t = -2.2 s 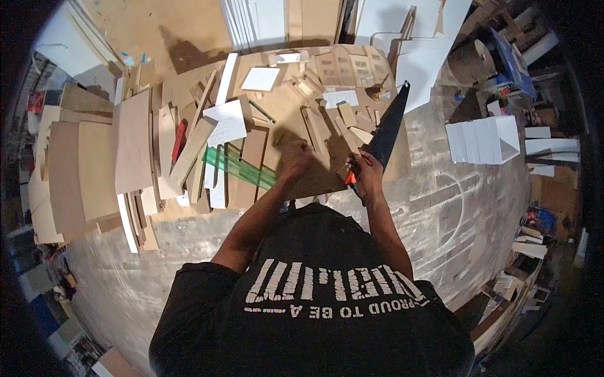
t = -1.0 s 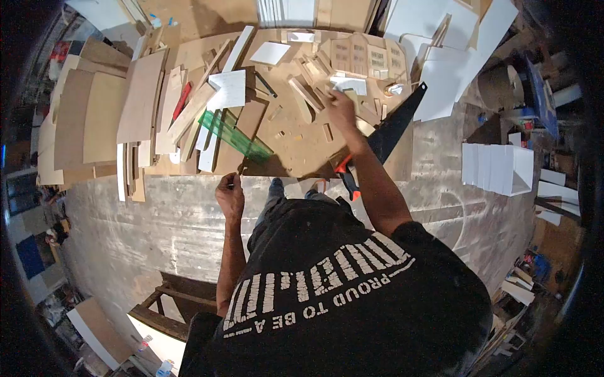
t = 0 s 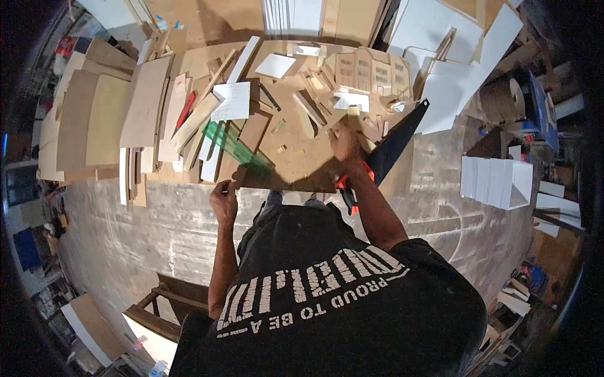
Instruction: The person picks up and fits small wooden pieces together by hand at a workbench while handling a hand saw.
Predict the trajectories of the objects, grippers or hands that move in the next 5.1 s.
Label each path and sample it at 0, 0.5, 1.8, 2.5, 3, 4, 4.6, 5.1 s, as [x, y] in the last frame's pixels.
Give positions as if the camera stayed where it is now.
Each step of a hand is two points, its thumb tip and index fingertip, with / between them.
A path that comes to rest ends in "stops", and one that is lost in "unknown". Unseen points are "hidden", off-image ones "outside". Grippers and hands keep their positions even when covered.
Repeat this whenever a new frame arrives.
curved tapered wooden block: [366, 143] [366, 143] [366, 143] [366, 143] [366, 143] [368, 145] [336, 155] [345, 173]
small thin wooden stick: [229, 184] hidden [228, 193] [236, 190] [244, 192] [257, 191] [295, 170] [317, 162]
narrow wooden offcut: [336, 120] hidden [320, 107] [328, 124] [333, 136] stops
left hand: [233, 182]/[231, 182] [228, 198]/[227, 197] [231, 193]/[229, 191] [237, 189]/[235, 188] [248, 191]/[248, 189] [263, 188]/[259, 185] [303, 175]/[300, 166] [325, 164]/[328, 159]
right hand: [333, 132]/[335, 125] [323, 106]/[324, 98] [326, 115]/[325, 105] [312, 120]/[312, 113] [378, 130]/[382, 118] [364, 145]/[370, 131] [348, 161]/[343, 151] [355, 184]/[355, 169]

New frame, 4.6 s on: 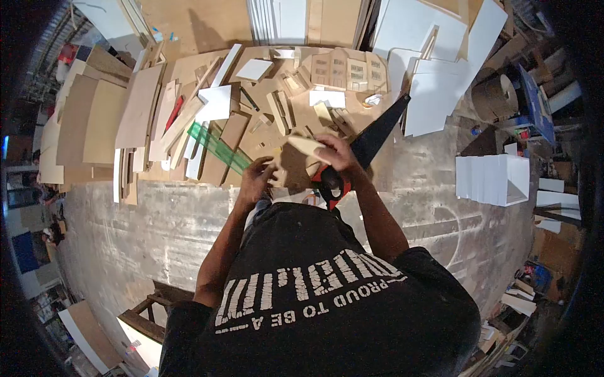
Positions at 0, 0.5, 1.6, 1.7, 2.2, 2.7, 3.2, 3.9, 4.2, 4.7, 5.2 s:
hand saw with orange handle: [367, 145] [367, 145] [372, 153] [373, 153] [374, 150] [379, 134] stops
curved tapered wooden block: [307, 146] [315, 162] [331, 141] stops
small thin wooden stick: [267, 162] [288, 153] [321, 139] [325, 140] [311, 142] [296, 157] [282, 172] [303, 133] [321, 132] [318, 135] [273, 138]
short wooden strip: hidden hidden hidden hidden hidden hidden [339, 115] [356, 117] [337, 129] [331, 137] [345, 126]
left hand: [275, 166]/[274, 159] [295, 155]/[299, 151] [330, 144]/[328, 138] [333, 145]/[329, 139] [317, 140]/[314, 141] [307, 142]/[304, 139] [289, 169]/[285, 170] [314, 139]/[306, 132] [331, 136]/[326, 126] [326, 133]/[325, 130] [279, 137]/[274, 129]
right hand: [318, 151]/[314, 143] [327, 174]/[328, 160] [338, 205]/[343, 187] [340, 205]/[345, 188] [335, 200]/[341, 182] [357, 143]/[359, 133] [354, 128]/[345, 113] [356, 122]/[357, 110] [337, 139]/[336, 133] [332, 145]/[333, 140] [343, 128]/[346, 121]

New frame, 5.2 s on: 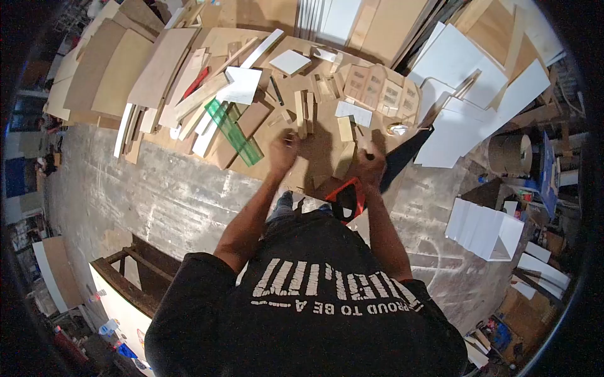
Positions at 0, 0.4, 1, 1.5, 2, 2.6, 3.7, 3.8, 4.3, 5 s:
curved tapered wooden block: [344, 162] [344, 162] [344, 162] [344, 162] [344, 162] [353, 153] [373, 152] stops
short wooden strip: [364, 149] [381, 146] [369, 139] [374, 136] [360, 146] [370, 138] [346, 164] [345, 164] [332, 160] [340, 162]
left hand: [296, 140]/[293, 131] [136, 163]/[149, 168] [355, 132]/[337, 123] [340, 132]/[328, 116] [340, 138]/[334, 119] [349, 170]/[339, 158] [342, 161]/[337, 158] [344, 160]/[338, 159] [337, 158]/[337, 161] [342, 159]/[344, 157]
right hand: [361, 150]/[366, 144] [375, 143]/[382, 138] [363, 143]/[370, 136] [372, 140]/[375, 139] [362, 151]/[364, 152] [370, 145]/[373, 138] [349, 168]/[350, 166] [348, 167]/[348, 165] [368, 161]/[369, 160] [363, 155]/[364, 149]

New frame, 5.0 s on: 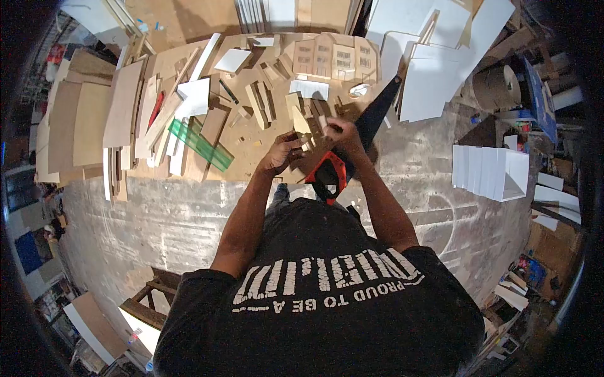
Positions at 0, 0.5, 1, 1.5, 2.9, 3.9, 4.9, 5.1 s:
left hand: [304, 137]/[308, 134] [312, 139]/[315, 133] [315, 139]/[312, 133] [312, 133]/[309, 128] [311, 146]/[304, 139] [310, 143]/[305, 137] [292, 140]/[287, 137] [286, 139]/[283, 134]
right hand: [326, 126]/[326, 120] [324, 142]/[322, 139] [322, 146]/[323, 141] [320, 145]/[322, 140] [315, 141]/[318, 140] [313, 146]/[319, 145] [300, 150]/[317, 134] [299, 148]/[314, 137]

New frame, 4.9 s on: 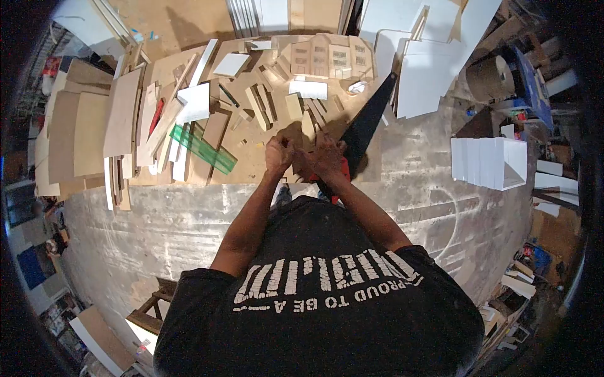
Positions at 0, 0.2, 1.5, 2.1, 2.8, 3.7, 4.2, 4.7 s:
curved tapered wooden block: [308, 126] [306, 126] [301, 137] [304, 137] [303, 136] [296, 135] [297, 135] [306, 135]
left hand: [294, 140]/[289, 137] [289, 138]/[285, 135] [294, 144]/[290, 132] [286, 138]/[285, 133] [282, 142]/[283, 133] [284, 138]/[284, 132] stops
right hand: [303, 149]/[318, 133] [301, 146]/[316, 135] [312, 156]/[316, 133] [322, 147]/[326, 132] [322, 127]/[323, 121] [308, 142]/[306, 136] [311, 142]/[310, 133] [341, 146]/[345, 131]

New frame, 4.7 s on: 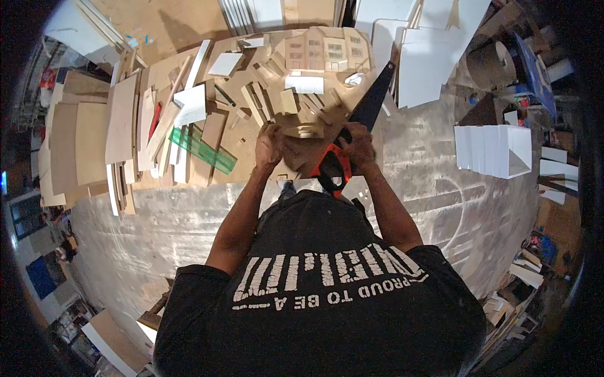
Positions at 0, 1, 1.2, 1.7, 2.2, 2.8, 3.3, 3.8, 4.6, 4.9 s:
left hand: [282, 134]/[279, 126] [289, 144]/[282, 136] [290, 146]/[283, 138] [288, 147]/[283, 137] [288, 148]/[283, 138] [287, 148]/[287, 138] [306, 143]/[310, 131] [299, 137]/[305, 129] [303, 135]/[303, 121] [310, 137]/[306, 123]
right hand: [340, 140]/[344, 124] [304, 143]/[306, 135] [306, 134]/[306, 129] [304, 139]/[307, 131] [306, 144]/[310, 131] [325, 129]/[327, 114] [320, 141]/[319, 133] [327, 130]/[328, 123] [317, 132]/[316, 130] [314, 141]/[316, 136]

